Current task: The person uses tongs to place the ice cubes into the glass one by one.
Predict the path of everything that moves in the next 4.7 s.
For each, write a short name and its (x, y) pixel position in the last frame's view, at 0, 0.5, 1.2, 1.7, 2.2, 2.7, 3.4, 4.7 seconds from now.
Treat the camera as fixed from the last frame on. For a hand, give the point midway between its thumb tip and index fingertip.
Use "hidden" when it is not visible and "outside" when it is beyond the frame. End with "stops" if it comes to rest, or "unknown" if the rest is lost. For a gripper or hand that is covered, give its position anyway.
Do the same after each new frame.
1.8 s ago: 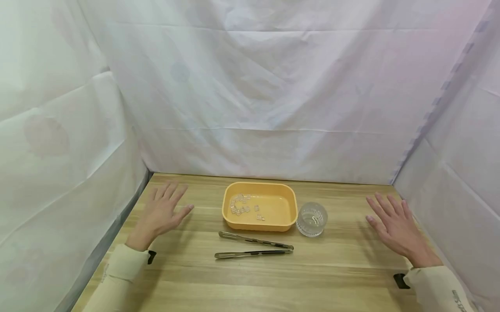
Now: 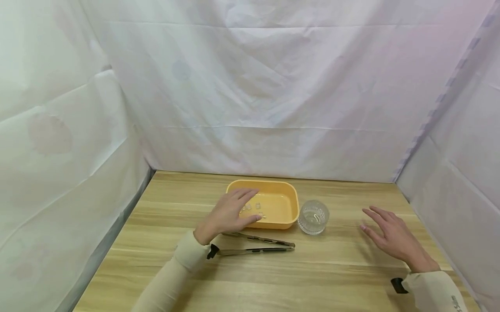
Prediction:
left hand: (259, 205) (276, 205) (294, 210) (306, 214) (316, 217) (320, 218) (320, 216) (321, 221)
right hand: (365, 221) (363, 222) (362, 223) (360, 223) (357, 222) (355, 222) stops

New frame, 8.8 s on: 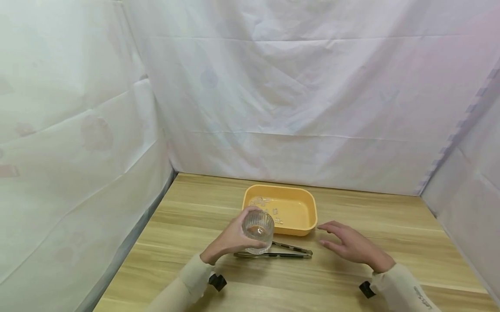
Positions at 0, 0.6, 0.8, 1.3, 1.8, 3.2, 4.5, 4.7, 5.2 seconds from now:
ribbed clear glass: (258, 230) (246, 232) (243, 232) (236, 231) (223, 229) (218, 230) (220, 231) (221, 232) (225, 234)
metal tongs: (275, 250) (275, 250) (275, 250) (275, 250) (275, 250) (270, 248) (288, 247) (293, 241) (299, 226)
left hand: (264, 229) (252, 230) (249, 230) (242, 230) (228, 226) (221, 225) (223, 227) (224, 228) (228, 230)
right hand: (320, 236) (308, 243) (301, 246) (292, 248) (287, 249) (281, 252) (303, 252) (306, 248) (313, 235)

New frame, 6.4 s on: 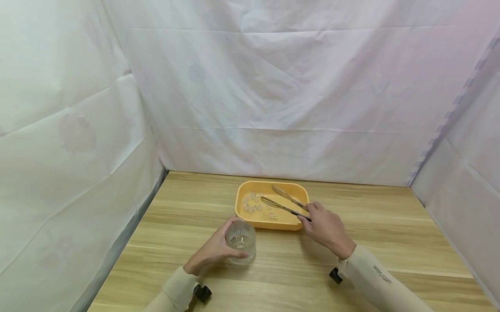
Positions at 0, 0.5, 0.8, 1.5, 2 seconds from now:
ribbed clear glass: (241, 242) (247, 243) (249, 244) (254, 249) (257, 249)
left hand: (245, 240) (252, 242) (254, 243) (259, 247) (262, 249)
right hand: (303, 216) (298, 213) (299, 213) (294, 216) (292, 219)

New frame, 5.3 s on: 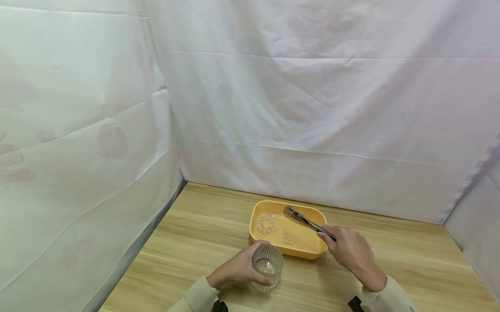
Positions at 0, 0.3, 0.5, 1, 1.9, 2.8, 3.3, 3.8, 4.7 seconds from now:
metal tongs: (308, 222) (308, 222) (307, 223) (305, 226) (300, 237) (296, 251) (295, 253) (294, 253) (303, 232)
clear ice cube: (289, 211) (287, 211) (286, 212) (282, 214) (274, 227) (270, 241) (269, 244) (268, 252) (266, 265)
right hand: (320, 234) (320, 235) (319, 236) (319, 238) (313, 250) (309, 267) (307, 265) (306, 268) (313, 243)

